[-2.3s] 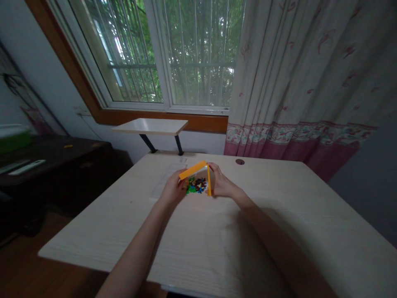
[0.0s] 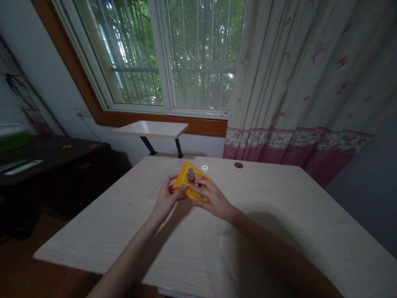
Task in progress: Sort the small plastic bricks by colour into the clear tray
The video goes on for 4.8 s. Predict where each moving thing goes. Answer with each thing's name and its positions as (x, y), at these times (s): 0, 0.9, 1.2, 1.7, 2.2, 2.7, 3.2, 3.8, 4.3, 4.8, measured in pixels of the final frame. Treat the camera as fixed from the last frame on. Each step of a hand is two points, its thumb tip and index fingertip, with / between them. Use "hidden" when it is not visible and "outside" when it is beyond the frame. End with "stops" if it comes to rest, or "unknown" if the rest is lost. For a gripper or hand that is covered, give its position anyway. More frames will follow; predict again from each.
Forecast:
yellow hinged plastic case: (192, 181) (157, 210) (148, 218) stops
pile of small coloured bricks: (196, 190) (196, 190) (190, 192) (185, 193) (185, 192) (191, 190) stops
right hand: (193, 205)/(189, 187) (196, 203)/(198, 179) (184, 204)/(182, 184) (180, 197)/(179, 193) (180, 195)/(180, 193) (228, 201)/(225, 202) (247, 209)/(246, 194) (242, 214)/(244, 195) unknown

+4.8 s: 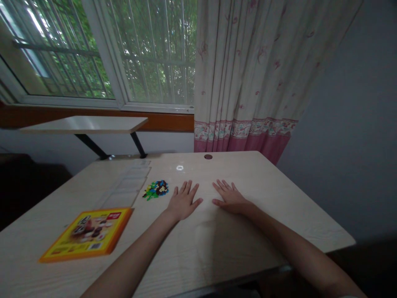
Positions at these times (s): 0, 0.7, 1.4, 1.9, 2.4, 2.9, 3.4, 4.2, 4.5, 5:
pile of small coloured bricks: (156, 190) (156, 190) (156, 190) (156, 190) (156, 190) (156, 190) (156, 190) (163, 188) (167, 187) (185, 193)

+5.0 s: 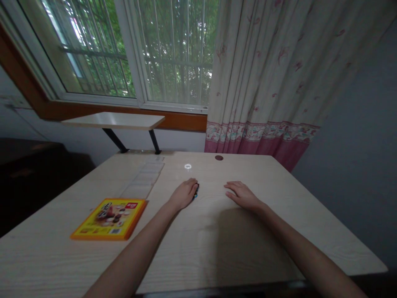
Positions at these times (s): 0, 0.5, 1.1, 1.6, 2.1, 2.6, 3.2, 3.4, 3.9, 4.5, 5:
pile of small coloured bricks: (195, 191) (212, 206) (205, 205) (206, 206) (209, 213) stops
left hand: (197, 185)/(199, 183) (217, 203)/(219, 195) (183, 181)/(185, 182) (203, 195)/(207, 197) (205, 196)/(210, 195) (202, 201)/(212, 203) (193, 207)/(198, 210) (188, 210)/(194, 210) (189, 214)/(194, 214) (191, 219)/(191, 216) (192, 220)/(191, 216)

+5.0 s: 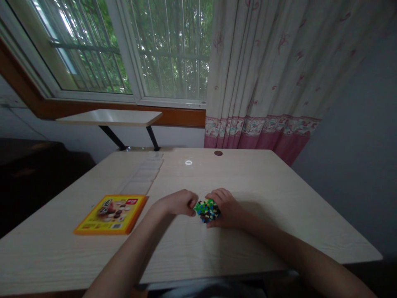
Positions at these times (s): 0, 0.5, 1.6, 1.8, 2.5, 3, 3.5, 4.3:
yellow hinged plastic case: (112, 214) (112, 214) (108, 219) (110, 205) (189, 170) (188, 179) (187, 178) (188, 171)
left hand: (192, 214)/(191, 211) (141, 192)/(140, 193) (106, 206)/(93, 206) (111, 193)/(105, 181) (184, 165)/(178, 161) (183, 190)/(182, 169) stops
right hand: (207, 231)/(206, 200) (220, 199)/(218, 186) (223, 192)/(221, 182) (224, 191)/(222, 183) (201, 188)/(203, 160) (201, 190)/(202, 166) (202, 191)/(200, 170) (200, 157)/(203, 164)

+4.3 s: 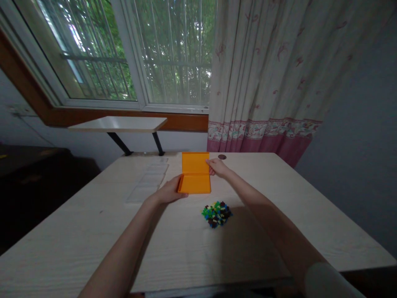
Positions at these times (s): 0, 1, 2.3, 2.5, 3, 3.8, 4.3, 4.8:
yellow hinged plastic case: (195, 175) (187, 179) (189, 177) stops
clear hinged plastic box: (139, 195) (139, 195) (147, 185) (181, 174) (204, 180) (205, 185) (207, 183) (210, 188)
left hand: (187, 195)/(187, 176) (174, 195)/(174, 198) (146, 180)/(143, 172) (179, 171)/(175, 163) (202, 183)/(195, 170) (209, 192)/(201, 171) (205, 194)/(200, 172) (200, 195)/(203, 175)
right hand: (205, 161)/(207, 168) (198, 173)/(200, 174) (220, 177)/(219, 178) (213, 183)/(211, 170) (208, 192)/(206, 176) (211, 195)/(205, 180) (216, 185)/(209, 177) (221, 168)/(217, 171)

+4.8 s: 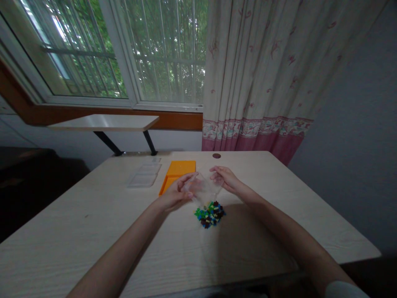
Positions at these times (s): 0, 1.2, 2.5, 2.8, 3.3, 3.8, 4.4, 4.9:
clear hinged plastic box: (203, 188) (208, 181) (201, 181) (202, 181) (201, 182) (201, 182) (201, 182) hidden
clear hinged plastic box: (141, 180) (141, 180) (141, 180) (141, 180) (141, 180) (141, 181) (186, 171) (208, 179)
left hand: (193, 195)/(196, 175) (194, 195)/(197, 188) (189, 192)/(193, 191) (189, 192)/(192, 186) (137, 171)/(126, 173) (140, 175)/(129, 182) (180, 169)/(177, 160) (206, 187)/(198, 168)
right hand: (215, 167)/(211, 170) (218, 193)/(219, 167) (211, 194)/(213, 169) (211, 194)/(213, 169) (210, 194)/(213, 169) (211, 194)/(213, 169) (216, 187)/(217, 166) (217, 190)/(217, 174)

